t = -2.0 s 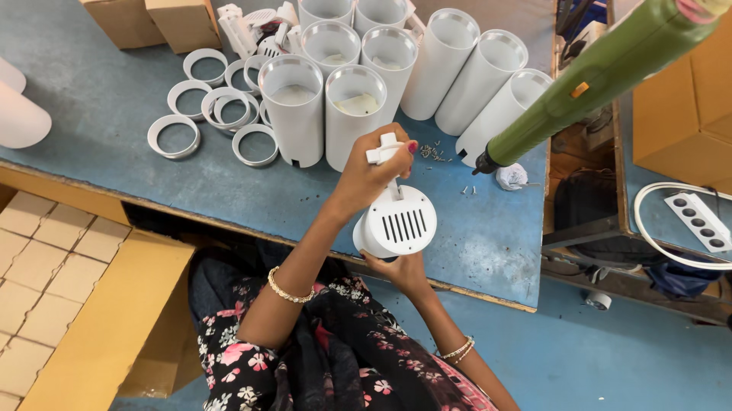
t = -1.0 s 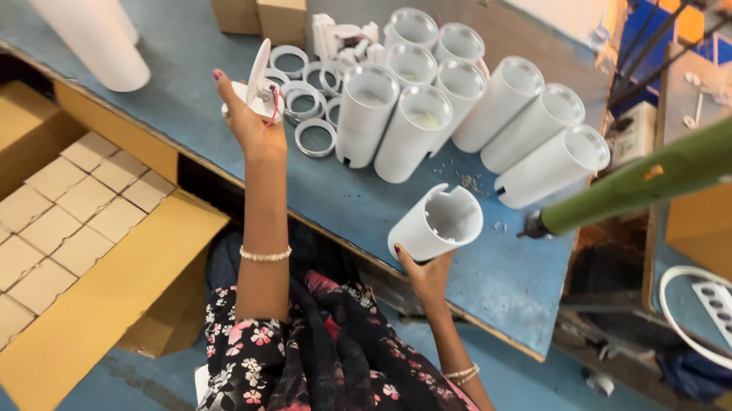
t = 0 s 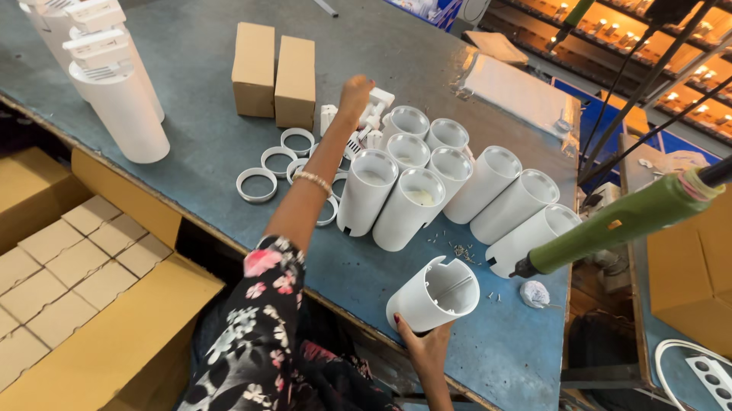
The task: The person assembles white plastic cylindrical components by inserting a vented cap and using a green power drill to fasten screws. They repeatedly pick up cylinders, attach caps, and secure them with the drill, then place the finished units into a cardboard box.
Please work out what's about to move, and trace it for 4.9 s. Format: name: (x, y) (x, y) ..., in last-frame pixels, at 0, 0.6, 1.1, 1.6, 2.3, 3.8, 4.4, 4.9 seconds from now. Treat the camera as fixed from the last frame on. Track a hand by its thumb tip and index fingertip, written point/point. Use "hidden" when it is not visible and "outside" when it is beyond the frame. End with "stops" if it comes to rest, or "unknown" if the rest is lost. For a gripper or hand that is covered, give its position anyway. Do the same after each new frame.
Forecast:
white cylindrical housing: (433, 296) (364, 323) (351, 290) (358, 290) (401, 279) (376, 278) (364, 286) (361, 296)
white vented cap with bracket: (375, 108) (333, 104) stops
left hand: (373, 77)/(371, 84) (327, 264)/(338, 264) (299, 268)/(312, 273) (309, 273)/(314, 283) (369, 257)/(376, 252) (368, 271)/(363, 257) (352, 269)/(351, 265) (369, 251)/(373, 244)
right hand: (398, 319)/(434, 299) (398, 310)/(339, 345) (405, 305)/(411, 295) (425, 298)/(432, 281) (435, 284)/(432, 268) (392, 247)/(405, 255) (392, 259)/(411, 277) (394, 269)/(396, 260)

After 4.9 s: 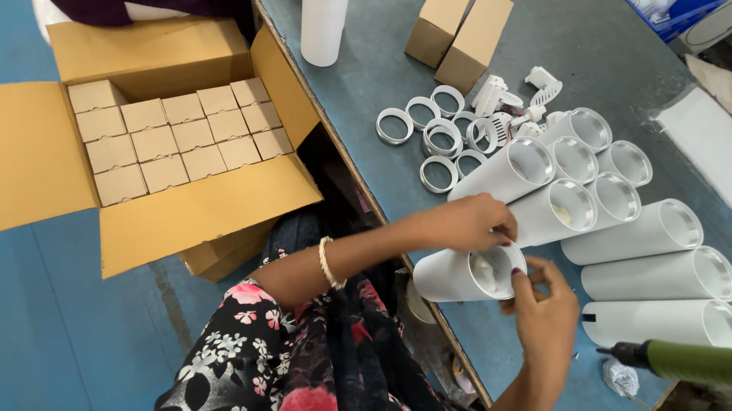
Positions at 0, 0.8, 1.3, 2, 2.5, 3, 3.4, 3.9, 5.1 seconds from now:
white cylindrical housing: (469, 274) (471, 271) (470, 271) (478, 266) (492, 278) (496, 288) (495, 289) (490, 291) (487, 282)
left hand: (504, 240)/(506, 236) (466, 267)/(451, 253) (474, 243)/(459, 249) (489, 313)/(494, 229) (499, 319)/(527, 257) (498, 328)/(526, 267) (480, 324)/(524, 274) (481, 326)/(515, 274) (471, 315)/(494, 253)
right hand: (518, 269)/(519, 262) (511, 246)/(514, 287) (506, 270)/(494, 267) (532, 252)/(533, 265) (547, 280)/(524, 283) (540, 293)/(522, 295) (503, 331)/(508, 324) (493, 342)/(500, 329) (495, 301)/(496, 285)

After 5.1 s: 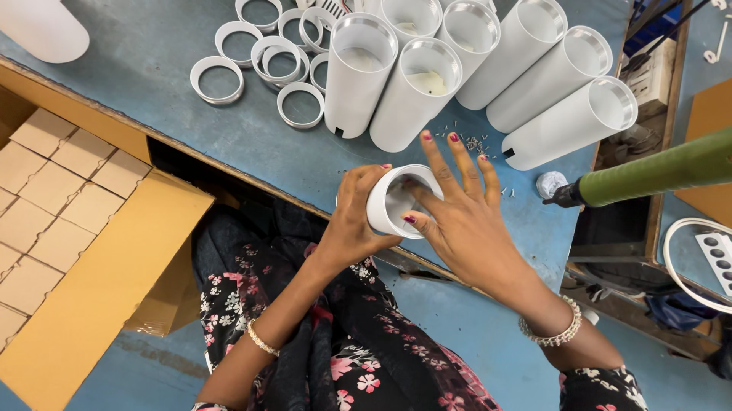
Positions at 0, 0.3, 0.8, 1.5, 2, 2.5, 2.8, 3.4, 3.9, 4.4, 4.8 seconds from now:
white cylindrical housing: (397, 201) (396, 199) (403, 200) (406, 197) (409, 204) (434, 191) (441, 194) (431, 196) (408, 156) (399, 152) (391, 156)
left hand: (403, 236)/(386, 168) (406, 235)/(386, 165) (425, 230)/(417, 169) (429, 225)/(421, 165) (425, 234)/(424, 174) (446, 228)/(434, 167) (437, 220)/(423, 159) (421, 235)/(413, 165) (381, 193)/(378, 141) (372, 142)/(383, 127) (360, 125)/(343, 125)
right hand: (409, 219)/(406, 198) (403, 225)/(397, 195) (437, 193)/(434, 195) (459, 181)/(441, 177) (473, 231)/(456, 217) (456, 210)/(437, 198) (435, 205)/(429, 205) (437, 248)/(430, 216) (442, 162)/(449, 124) (430, 125)/(432, 138) (430, 161)/(453, 144)

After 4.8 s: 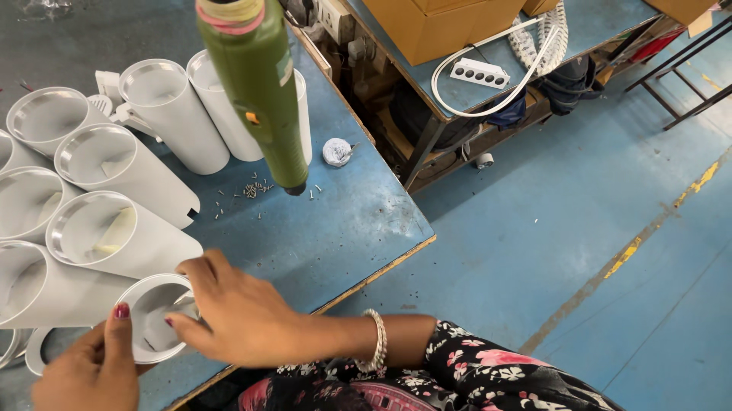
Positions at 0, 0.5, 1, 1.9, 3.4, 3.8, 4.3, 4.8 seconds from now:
white cylindrical housing: (169, 319) (181, 310) (178, 304) (174, 312) (200, 326) (200, 335) stops
left hand: (123, 315)/(117, 322) (172, 322)/(113, 300) (146, 326)/(77, 298) (134, 320)/(58, 305) (187, 379)/(183, 368) (193, 380)/(189, 365) (206, 353)/(200, 348) (208, 339)/(189, 334)
right hand: (174, 321)/(189, 274) (142, 283)/(193, 261) (147, 267)/(189, 257) (156, 276)/(192, 268) (231, 369)/(211, 314) (228, 378)/(212, 332) (228, 372)/(215, 335) (228, 367)/(215, 313)

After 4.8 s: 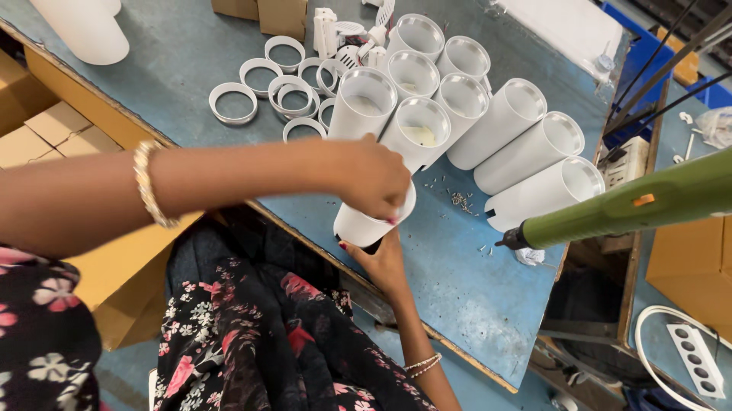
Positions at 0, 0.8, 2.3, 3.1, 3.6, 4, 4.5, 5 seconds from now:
white cylindrical housing: (372, 212) (371, 213) (379, 222) (369, 212) (357, 216) (357, 210) (345, 240) (350, 284)
left hand: (388, 220)/(379, 205) (382, 221)/(376, 213) (401, 240)/(399, 220) (290, 154)/(311, 171) (288, 175)/(306, 182) (269, 170)/(294, 178) (269, 196)/(296, 198) (292, 240)/(302, 259)
right hand: (345, 246)/(372, 213) (340, 245)/(355, 224) (335, 258)/(371, 211) (393, 233)/(428, 184) (384, 244)/(394, 210) (391, 247)/(405, 206) (372, 292)/(397, 243) (396, 270)/(369, 279)

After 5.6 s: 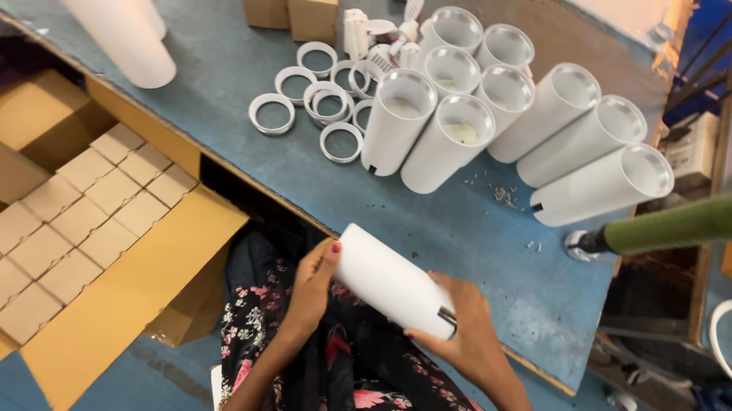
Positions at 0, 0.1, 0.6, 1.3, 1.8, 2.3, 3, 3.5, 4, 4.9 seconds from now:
white cylindrical housing: (395, 282) (393, 275) (388, 271) (383, 275) (388, 275) (384, 266) (381, 280) (384, 279) (390, 275) (399, 269)
left hand: (337, 245)/(350, 260) (330, 244)/(345, 258) (316, 239)/(337, 239) (319, 239)/(340, 246) (327, 246)/(346, 255) (316, 237)/(338, 247) (320, 241)/(340, 249) (320, 236)/(343, 247) (321, 228)/(341, 242) (347, 238)/(344, 260)
right hand: (415, 334)/(439, 279) (435, 298)/(449, 266) (423, 322)/(449, 268) (418, 331)/(429, 284) (445, 292)/(421, 277) (464, 282)/(425, 272) (453, 279)/(415, 281) (415, 327)/(439, 273) (419, 333)/(448, 279) (467, 288)/(444, 265)

